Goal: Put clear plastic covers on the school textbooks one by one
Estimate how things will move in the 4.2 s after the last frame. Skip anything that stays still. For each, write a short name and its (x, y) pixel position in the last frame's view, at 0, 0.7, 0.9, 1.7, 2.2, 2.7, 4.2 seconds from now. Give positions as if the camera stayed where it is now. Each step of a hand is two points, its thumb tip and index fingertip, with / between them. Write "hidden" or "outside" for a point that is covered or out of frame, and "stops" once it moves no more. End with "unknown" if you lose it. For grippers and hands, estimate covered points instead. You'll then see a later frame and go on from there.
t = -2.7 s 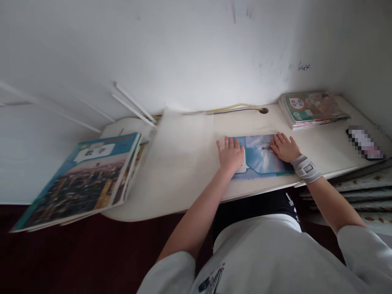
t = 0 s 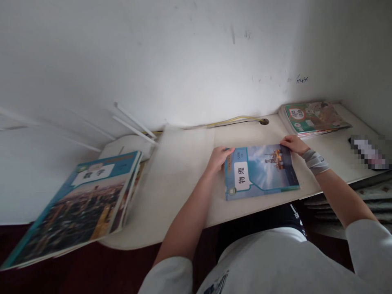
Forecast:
blue physics textbook: (260, 170) (261, 171) (261, 170) (281, 206) (323, 119) (315, 115) (319, 122)
clear plastic book cover: (178, 176) (178, 176) (178, 176) (178, 176) (178, 176) (178, 176) (263, 137)
left hand: (237, 149)/(232, 155) (257, 148)/(255, 151) (256, 147)/(255, 150) (270, 168)/(269, 171) (239, 173)/(240, 169) (235, 194)/(236, 191) (247, 179)/(255, 169)
right hand: (279, 142)/(283, 147) (278, 144)/(282, 147) (281, 143)/(284, 143) (315, 205)/(311, 203) (361, 125)/(361, 129) (350, 102)/(345, 108) (268, 175)/(281, 154)

